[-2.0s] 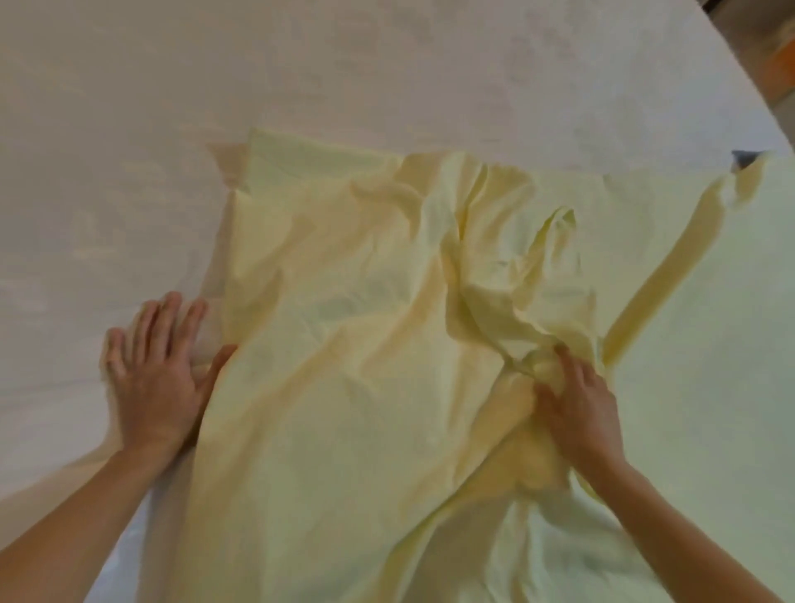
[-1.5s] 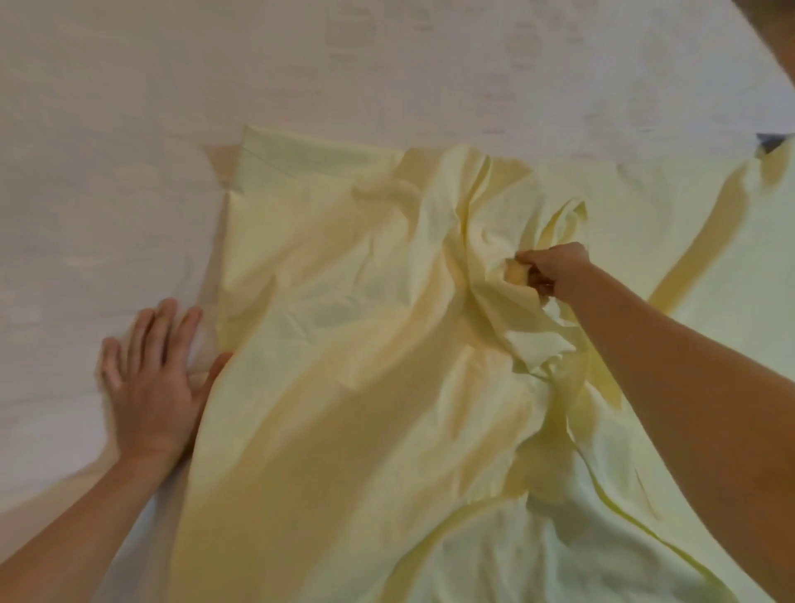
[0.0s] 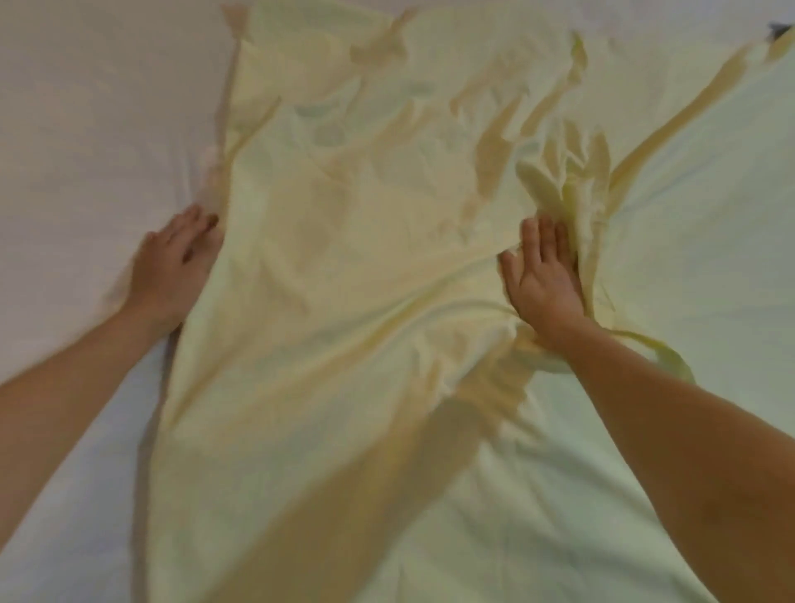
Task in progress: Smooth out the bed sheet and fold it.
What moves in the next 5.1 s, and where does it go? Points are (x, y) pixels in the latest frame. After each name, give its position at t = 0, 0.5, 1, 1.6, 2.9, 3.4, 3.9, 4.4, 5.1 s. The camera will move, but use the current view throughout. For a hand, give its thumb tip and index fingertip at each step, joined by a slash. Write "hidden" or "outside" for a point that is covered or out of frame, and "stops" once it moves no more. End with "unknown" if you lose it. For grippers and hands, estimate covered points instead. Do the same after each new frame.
pale yellow bed sheet: (497, 298) (597, 401) (756, 510) outside outside outside outside outside hidden
left hand: (216, 236)/(209, 217) outside outside unknown
right hand: (509, 255)/(536, 224) outside outside outside outside outside outside outside unknown

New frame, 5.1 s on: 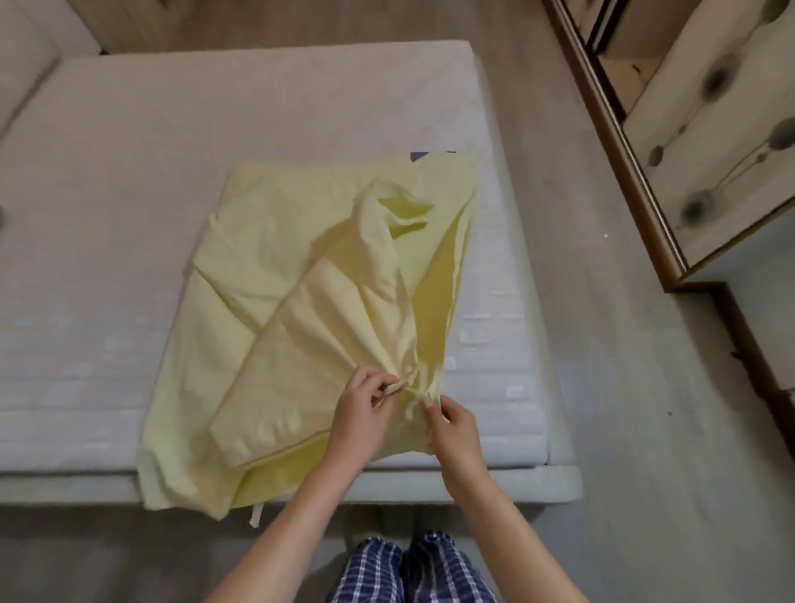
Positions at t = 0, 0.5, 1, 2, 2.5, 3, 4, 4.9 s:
pale yellow bed sheet: (323, 311) (304, 318) (303, 319) (301, 317) (302, 317) (304, 318) (316, 314) (362, 360)
left hand: (399, 392)/(402, 392) (393, 397)/(393, 396) (392, 409)/(391, 411) (395, 417)/(397, 415) (385, 408)/(388, 399) (407, 424)/(400, 409) (386, 441)/(381, 435) (482, 494)/(486, 499)
right hand: (427, 400)/(412, 412) (412, 411)/(399, 404) (402, 415)/(400, 402) (395, 413)/(393, 419) (399, 416)/(392, 417) (406, 414)/(391, 422) (420, 417)/(415, 420) (466, 446)/(473, 427)

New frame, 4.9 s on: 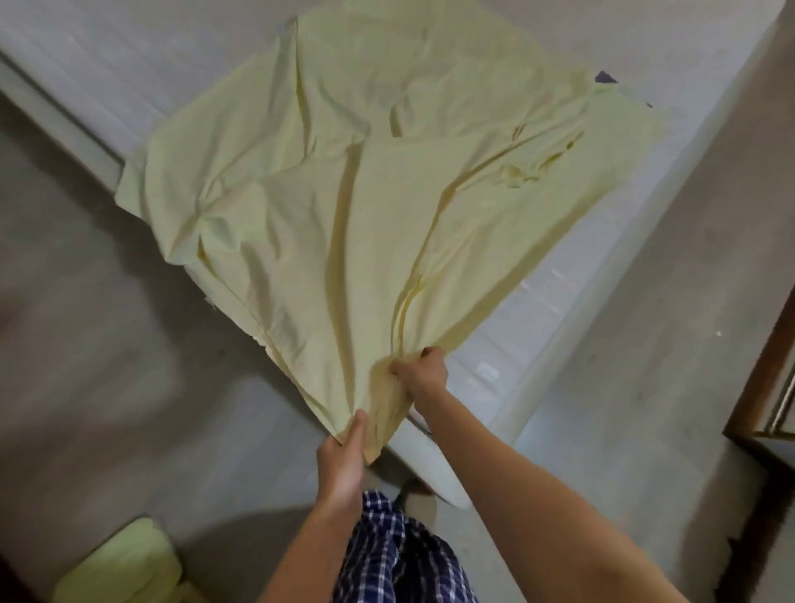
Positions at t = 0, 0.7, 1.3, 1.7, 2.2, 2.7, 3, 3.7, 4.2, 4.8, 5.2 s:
pale yellow bed sheet: (360, 187) (365, 185) (470, 156) (481, 145) (486, 146) (523, 109) (530, 124) (546, 113) (571, 98) (618, 22) (563, 83)
left hand: (364, 408)/(364, 415) (393, 362)/(387, 350) (489, 228)/(467, 209) (534, 235)/(526, 235) (581, 281)/(570, 277) (681, 170)/(672, 174) (647, 185)/(630, 179) (665, 182)/(643, 167) (696, 145)/(661, 129) outside/(654, 8) (657, 107)/(656, 114)
right hand: (392, 361)/(415, 355) (535, 332)/(544, 330) (556, 139)/(565, 147) (618, 152)/(614, 152) (677, 122)/(675, 116) (682, 134)/(672, 134) (673, 160)/(661, 139) (697, 125)/(689, 126) (679, 120)/(685, 123) (670, 97)/(676, 102) (684, 127)/(679, 130)

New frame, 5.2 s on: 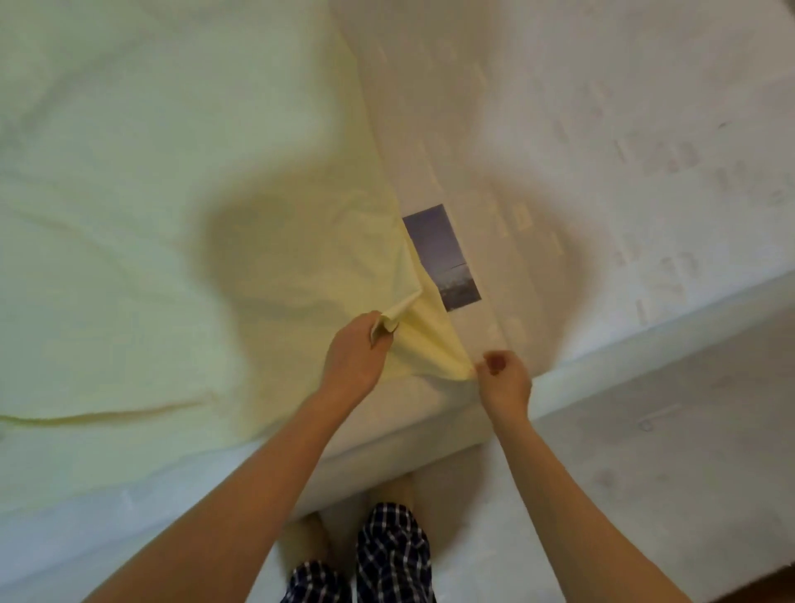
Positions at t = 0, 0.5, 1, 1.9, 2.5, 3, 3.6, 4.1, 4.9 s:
pale yellow bed sheet: (174, 224) (187, 240) (195, 242) (134, 278) (120, 287) (167, 270) (191, 275) (186, 281) (166, 287)
left hand: (384, 327)/(383, 336) (381, 339)/(397, 330) (407, 405)/(419, 373) (286, 421)/(260, 426) (251, 408)/(250, 411) (281, 384)/(276, 384) (279, 411)/(286, 407) (323, 385)/(321, 393) (250, 354)/(292, 350)
right hand: (481, 365)/(484, 361) (387, 378)/(429, 314) (446, 388)/(439, 382) (454, 349)/(446, 344) (426, 355)/(429, 371) (440, 343)/(455, 331) (452, 346)/(463, 352) (411, 247)/(399, 250) (431, 269)/(408, 258)

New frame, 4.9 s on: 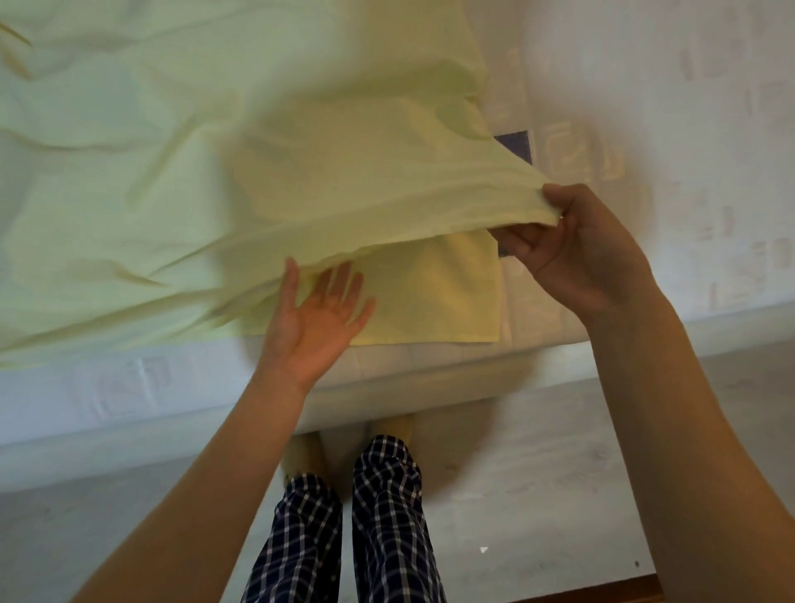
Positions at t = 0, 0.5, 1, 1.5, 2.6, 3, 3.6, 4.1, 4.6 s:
pale yellow bed sheet: (224, 155) (237, 173) (236, 175) (202, 174) outside hidden hidden hidden hidden
left hand: (304, 256)/(343, 263) (276, 316)/(275, 318) (245, 316)/(245, 319) (279, 325)/(280, 326) outside unknown
right hand: (534, 194)/(505, 177) (512, 317)/(518, 323) (488, 324)/(492, 325) (477, 323)/(489, 325) (639, 456)/(628, 472) unknown

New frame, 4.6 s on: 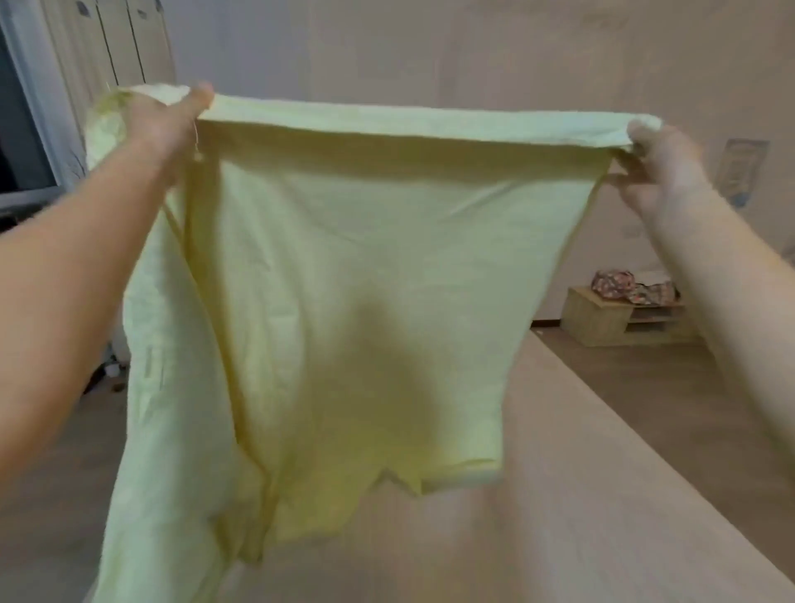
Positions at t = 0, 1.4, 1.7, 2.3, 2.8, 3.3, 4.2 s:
pale yellow bed sheet: (335, 311) (346, 586) (337, 601) outside outside outside outside
left hand: (209, 75)/(203, 103) outside outside outside outside outside outside
right hand: (621, 135)/(627, 122) outside outside outside outside outside outside

